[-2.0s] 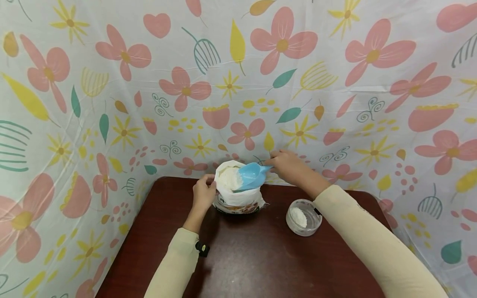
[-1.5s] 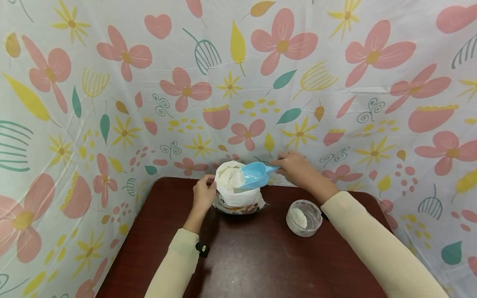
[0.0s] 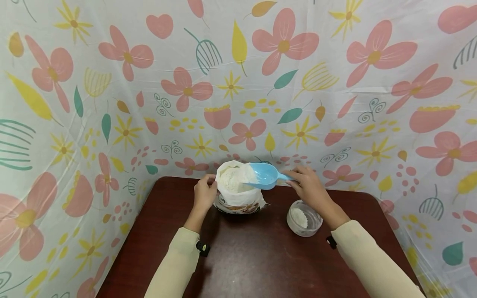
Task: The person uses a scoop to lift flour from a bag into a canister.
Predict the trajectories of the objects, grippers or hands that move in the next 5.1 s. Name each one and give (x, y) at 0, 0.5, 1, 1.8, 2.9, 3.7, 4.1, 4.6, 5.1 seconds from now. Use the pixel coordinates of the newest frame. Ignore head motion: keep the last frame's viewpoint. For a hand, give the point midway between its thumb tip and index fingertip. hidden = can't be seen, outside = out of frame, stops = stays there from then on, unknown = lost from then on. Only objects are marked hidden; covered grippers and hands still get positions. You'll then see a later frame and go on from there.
light blue plastic scoop: (264, 175) (274, 179) (290, 187) (316, 199) (328, 210) (328, 210) (325, 209) stops
right hand: (292, 178) (304, 183) (321, 194) (346, 208) (356, 212) (351, 205) (348, 205) (344, 200) (340, 196)

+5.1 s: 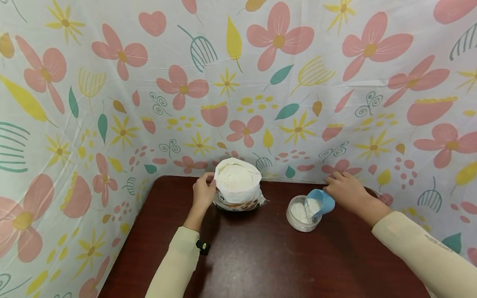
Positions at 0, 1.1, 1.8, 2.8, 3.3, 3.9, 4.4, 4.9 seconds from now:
light blue plastic scoop: (320, 203) (320, 200) (324, 202) (321, 204) (314, 191) (296, 174) (281, 168) (269, 165)
right hand: (338, 191) (338, 187) (349, 198) (352, 211) (345, 198) (327, 180) (310, 169) (295, 160)

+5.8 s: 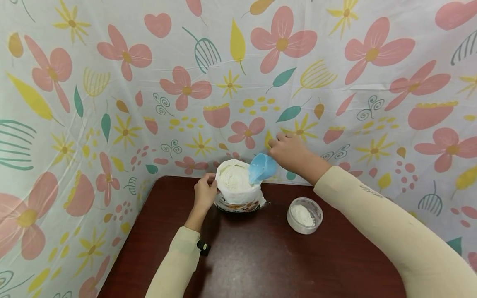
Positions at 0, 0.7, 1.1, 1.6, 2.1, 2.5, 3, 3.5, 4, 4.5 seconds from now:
light blue plastic scoop: (263, 167) (259, 171) (256, 172) (251, 174) (249, 175) (248, 175) (252, 174) (256, 172) (258, 171) (261, 170)
right hand: (280, 153) (277, 159) (275, 162) (271, 165) (267, 167) (266, 168) (271, 166) (274, 161) (275, 160) (281, 164)

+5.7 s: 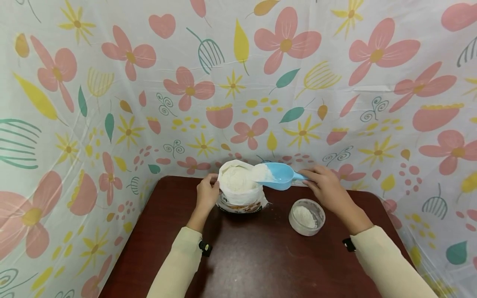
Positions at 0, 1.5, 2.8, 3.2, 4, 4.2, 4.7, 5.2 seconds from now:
light blue plastic scoop: (277, 175) (328, 204) stops
right hand: (308, 178) (358, 205) (349, 200) (346, 197) (345, 197) (345, 196) (348, 195) (353, 206)

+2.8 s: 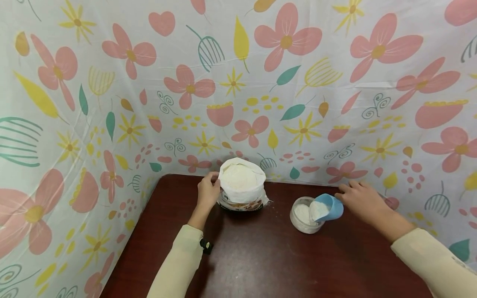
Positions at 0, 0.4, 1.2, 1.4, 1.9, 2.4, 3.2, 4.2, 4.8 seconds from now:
light blue plastic scoop: (328, 208) (328, 206) (327, 206) (326, 205) (325, 202) (327, 205) (325, 204) (297, 177) (280, 166)
right hand: (350, 198) (348, 195) (346, 195) (346, 194) (349, 193) (355, 204) (357, 212) (330, 183) (309, 165)

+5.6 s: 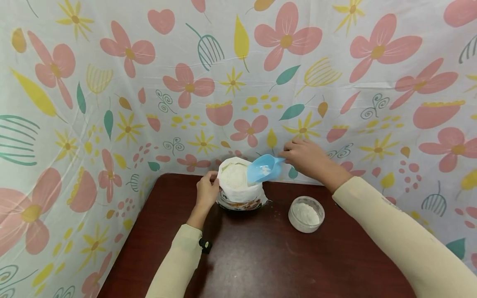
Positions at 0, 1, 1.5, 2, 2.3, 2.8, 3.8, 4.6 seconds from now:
light blue plastic scoop: (266, 168) (257, 172) (251, 174) (248, 175) (246, 176) (244, 177) (248, 175) (255, 171)
right hand: (290, 160) (274, 163) (269, 166) (268, 169) (266, 171) (262, 171) (268, 169) (280, 168)

